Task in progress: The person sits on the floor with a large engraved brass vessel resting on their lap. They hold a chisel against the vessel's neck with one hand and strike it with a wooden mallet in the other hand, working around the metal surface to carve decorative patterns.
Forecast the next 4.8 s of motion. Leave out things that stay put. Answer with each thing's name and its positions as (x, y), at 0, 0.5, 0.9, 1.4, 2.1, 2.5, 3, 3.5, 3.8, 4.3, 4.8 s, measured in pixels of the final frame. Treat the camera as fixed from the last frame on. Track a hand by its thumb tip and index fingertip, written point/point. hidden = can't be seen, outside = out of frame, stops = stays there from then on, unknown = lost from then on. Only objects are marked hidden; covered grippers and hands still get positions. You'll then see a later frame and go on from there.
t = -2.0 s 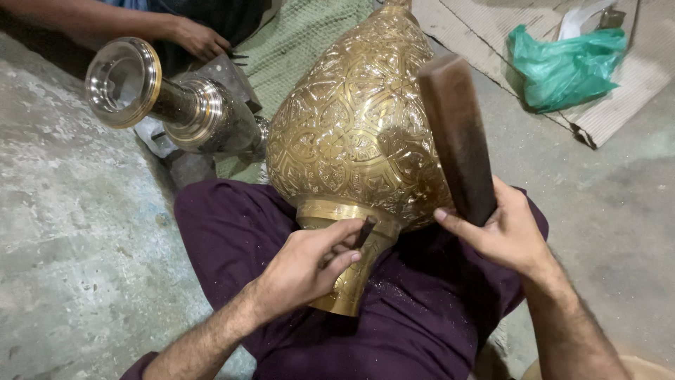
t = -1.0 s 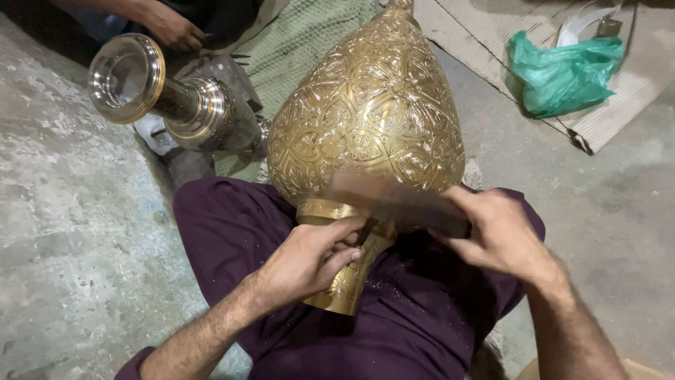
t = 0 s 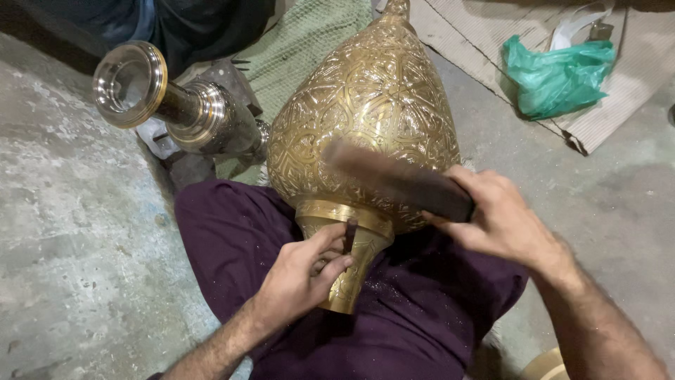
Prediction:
wooden mallet: (399, 182) (356, 214) (340, 235) (403, 189) (422, 230) (402, 206) (370, 207) (350, 191) (355, 211) (397, 191) (394, 217)
small metal chisel: (349, 237) (337, 251) (332, 248) (326, 243) (369, 247) (348, 236) (325, 247) (329, 246) (332, 249) (344, 242) (355, 248)
left hand: (350, 262)/(347, 230) (344, 272)/(333, 251) (340, 277)/(331, 256) (331, 263)/(333, 231) (356, 266)/(360, 256) (345, 262)/(345, 230) (337, 266)/(328, 238) (337, 268)/(329, 248) (339, 269)/(329, 243) (347, 262)/(342, 232) (357, 268)/(353, 248)
right hand: (438, 226)/(440, 199) (440, 225)/(425, 205) (438, 232)/(421, 215) (442, 225)/(450, 193) (442, 254)/(448, 231) (446, 241)/(439, 205) (450, 205)/(427, 185) (431, 216)/(406, 190) (426, 220)/(405, 191) (434, 229)/(437, 200) (441, 234)/(435, 200)

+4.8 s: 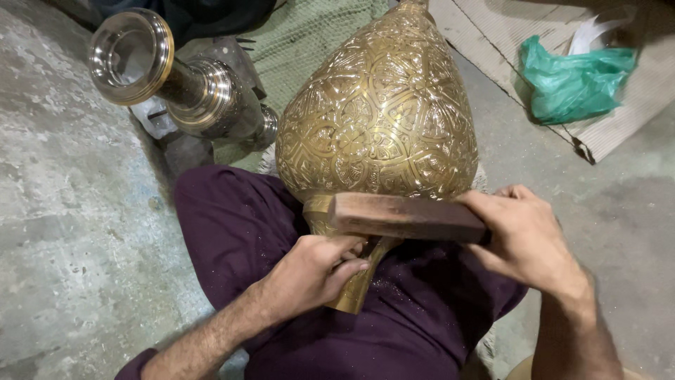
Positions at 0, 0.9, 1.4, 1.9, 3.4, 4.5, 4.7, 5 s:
wooden mallet: (409, 217) (463, 250) (496, 253) (438, 249) (449, 228) (424, 189) (395, 204) (381, 213)
small metal chisel: (367, 248) (405, 262) (404, 264) (394, 260) (393, 245) (352, 240) (340, 244) (346, 247)
left hand: (368, 268)/(365, 247) (382, 276)/(407, 258) (382, 281)/(407, 262) (379, 281)/(400, 257) (375, 266)/(394, 238) (354, 262)/(348, 228) (349, 263)/(340, 244) (351, 265)/(343, 246)
right hand: (456, 238)/(453, 204) (432, 270)/(447, 262) (431, 276)/(444, 268) (434, 273)/(447, 264) (450, 254)/(461, 235) (464, 232)/(462, 199) (472, 223)/(467, 201) (466, 219)/(445, 192)

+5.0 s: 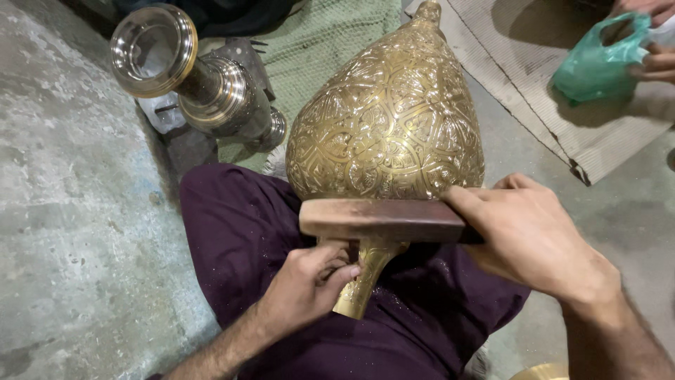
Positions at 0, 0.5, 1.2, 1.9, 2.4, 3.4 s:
wooden mallet: (390, 221) (443, 201) (432, 216) (428, 221) (413, 230) (435, 217)
small metal chisel: (353, 252) (374, 238) (379, 243) (382, 239) (370, 252) (390, 250)
left hand: (358, 270)/(351, 251) (372, 262)/(376, 228) (375, 267)/(384, 235) (374, 258)/(381, 230) (370, 269)/(369, 245) (379, 271)/(390, 244)
right hand: (474, 231)/(454, 203) (476, 239)/(484, 209) (456, 243)/(466, 218) (470, 260)/(465, 223) (468, 249)/(468, 213) (462, 254)/(464, 229)

